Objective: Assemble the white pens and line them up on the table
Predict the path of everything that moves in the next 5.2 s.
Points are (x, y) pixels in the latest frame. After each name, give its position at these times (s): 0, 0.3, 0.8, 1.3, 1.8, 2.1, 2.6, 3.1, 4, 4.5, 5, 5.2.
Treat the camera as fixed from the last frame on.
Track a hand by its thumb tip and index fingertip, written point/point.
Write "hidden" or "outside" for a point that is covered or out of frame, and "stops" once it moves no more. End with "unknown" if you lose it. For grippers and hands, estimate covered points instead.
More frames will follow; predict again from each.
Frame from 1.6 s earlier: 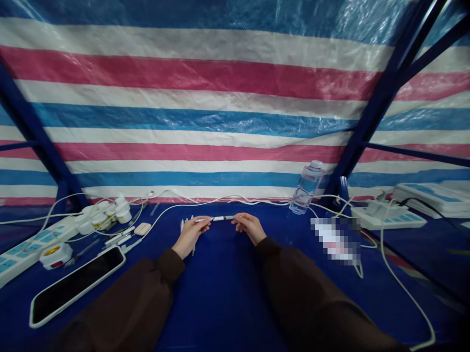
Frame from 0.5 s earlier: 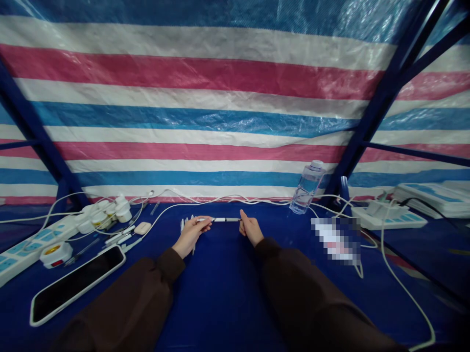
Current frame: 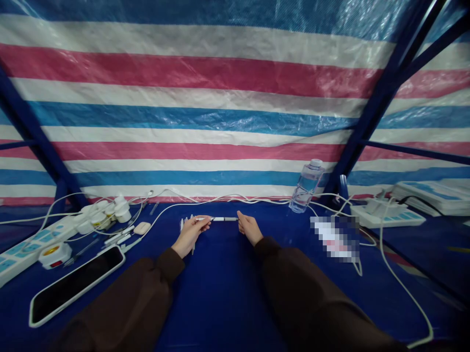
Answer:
white pen with grey grip: (220, 219) (220, 219) (220, 219) (218, 219) (208, 225) (206, 226) (206, 226) (209, 227) (217, 234) (222, 236) (231, 235) (231, 236)
left hand: (210, 218)/(211, 218) (210, 218)/(210, 218) (210, 218)/(210, 218) (209, 218)/(209, 217) (203, 213)/(195, 206) (199, 211)/(193, 208) (199, 212)/(195, 203) (201, 212)/(195, 209) (210, 217)/(208, 210) (207, 219)/(206, 210) (196, 223)/(190, 221) (197, 223)/(189, 222)
right hand: (237, 211)/(244, 224) (238, 213)/(241, 222) (236, 212)/(240, 223) (234, 212)/(242, 226) (237, 210)/(240, 226) (237, 210)/(239, 226) (236, 211)/(239, 226) (236, 212)/(239, 227) (219, 232)/(221, 248) (221, 235)/(225, 242) (230, 235)/(235, 238) (230, 236)/(234, 240)

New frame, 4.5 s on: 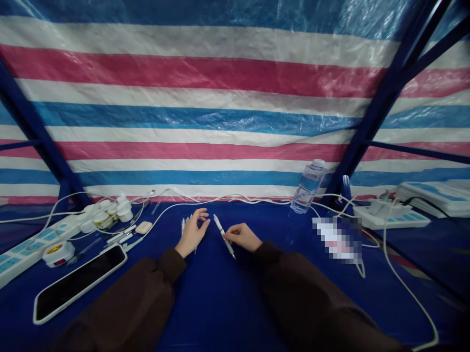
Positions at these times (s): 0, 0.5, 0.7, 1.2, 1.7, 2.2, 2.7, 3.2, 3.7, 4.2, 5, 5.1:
white pen with grey grip: (224, 236) (233, 235) (232, 236) (231, 238) (230, 242) stops
white pen with grey grip: (195, 236) (195, 236) (195, 236) (196, 235) (199, 230) (200, 214) (216, 226) stops
left hand: (209, 219)/(208, 210) (198, 223)/(192, 221) (198, 223)/(191, 222) (199, 224)/(193, 225) (205, 220)/(199, 227) (203, 213)/(200, 214) (215, 227)/(219, 224) (214, 224)/(214, 221) (216, 226)/(214, 225) (217, 227)/(215, 229) stops
right hand: (222, 235)/(226, 242) (231, 235)/(236, 239) (231, 236)/(236, 240) (230, 238)/(236, 242) (227, 242)/(234, 247) (235, 221)/(238, 230) (238, 223)/(228, 214) (236, 224)/(227, 222) (234, 226)/(226, 221) (234, 227)/(227, 224) stops

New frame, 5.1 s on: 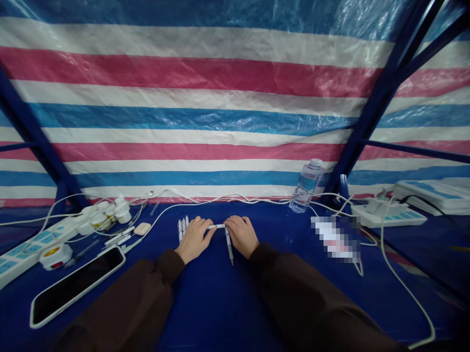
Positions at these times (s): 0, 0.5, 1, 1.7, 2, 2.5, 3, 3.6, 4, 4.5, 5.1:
white pen with grey grip: (217, 226) (217, 227) (219, 229) (218, 224) (214, 223) (204, 214) stops
left hand: (216, 227)/(214, 230) (215, 227)/(212, 232) (215, 230)/(215, 230) (214, 227)/(213, 226) (212, 224)/(211, 224) (206, 218)/(206, 217) (207, 215)/(205, 217) (208, 215)/(206, 218) (209, 215)/(205, 217) (205, 214)/(204, 215) (208, 218)/(206, 215)
right hand: (229, 227)/(223, 225) (229, 227)/(223, 226) (229, 228)/(226, 229) (229, 226)/(223, 224) (233, 225)/(225, 220) (238, 216)/(237, 210) (239, 216)/(238, 213) (240, 215)/(240, 213) stops

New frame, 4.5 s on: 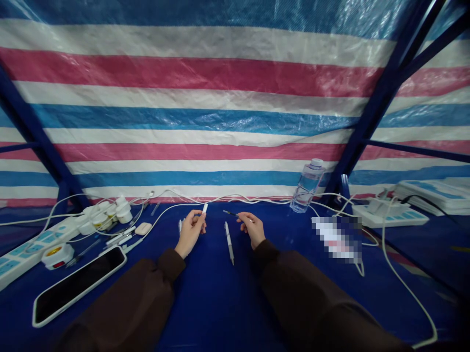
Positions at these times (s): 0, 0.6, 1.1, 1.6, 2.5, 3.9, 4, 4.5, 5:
white pen with grey grip: (203, 214) (205, 217) (208, 221) (212, 223) (216, 224) stops
left hand: (206, 214)/(205, 215) (209, 218)/(206, 215) (210, 222)/(210, 219) (215, 225)/(214, 222) stops
right hand: (239, 213)/(239, 216) (238, 212)/(239, 215) (237, 213)/(238, 216) (235, 216)/(235, 219) (231, 218)/(232, 224) (239, 217)/(241, 223) (238, 216)/(242, 224) (236, 213)/(246, 230) (235, 216)/(242, 226)

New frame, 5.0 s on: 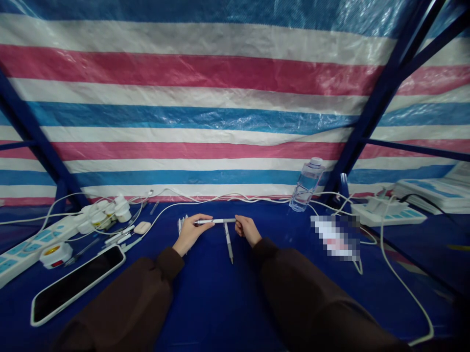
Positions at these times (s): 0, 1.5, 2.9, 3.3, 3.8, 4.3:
white pen with grey grip: (216, 221) (200, 232) (203, 235) (206, 233) (218, 243) (219, 243)
left hand: (214, 223)/(212, 219) (198, 210)/(194, 208) (198, 210)/(194, 210) (209, 216)/(202, 205) (221, 231)/(215, 215) (224, 232)/(221, 222)
right hand: (235, 214)/(241, 225) (233, 214)/(235, 227) (233, 215)/(235, 228) (230, 217)/(235, 229) (228, 227)/(226, 225) (228, 231)/(224, 225)

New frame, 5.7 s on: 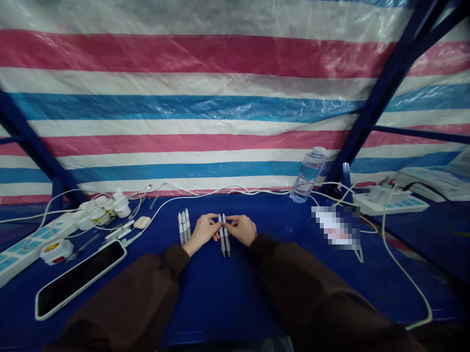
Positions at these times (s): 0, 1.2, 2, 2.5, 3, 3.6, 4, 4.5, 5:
white pen with grey grip: (188, 224) hidden (206, 216) (213, 216) (217, 209) (217, 210) (217, 213) stops
left hand: (223, 222)/(221, 216) (194, 219)/(191, 218) (211, 215)/(213, 208) (216, 217)/(215, 214) (203, 206)/(207, 208) (204, 207)/(203, 215) (199, 205)/(199, 224) (194, 205)/(197, 225) (193, 205)/(197, 225)
right hand: (224, 223)/(223, 219) (232, 214)/(229, 214) (233, 214)/(231, 209) (232, 215)/(224, 211) (235, 212)/(229, 209) (235, 212)/(229, 208) (233, 214)/(229, 210) (228, 215)/(227, 215) (229, 215)/(227, 214)

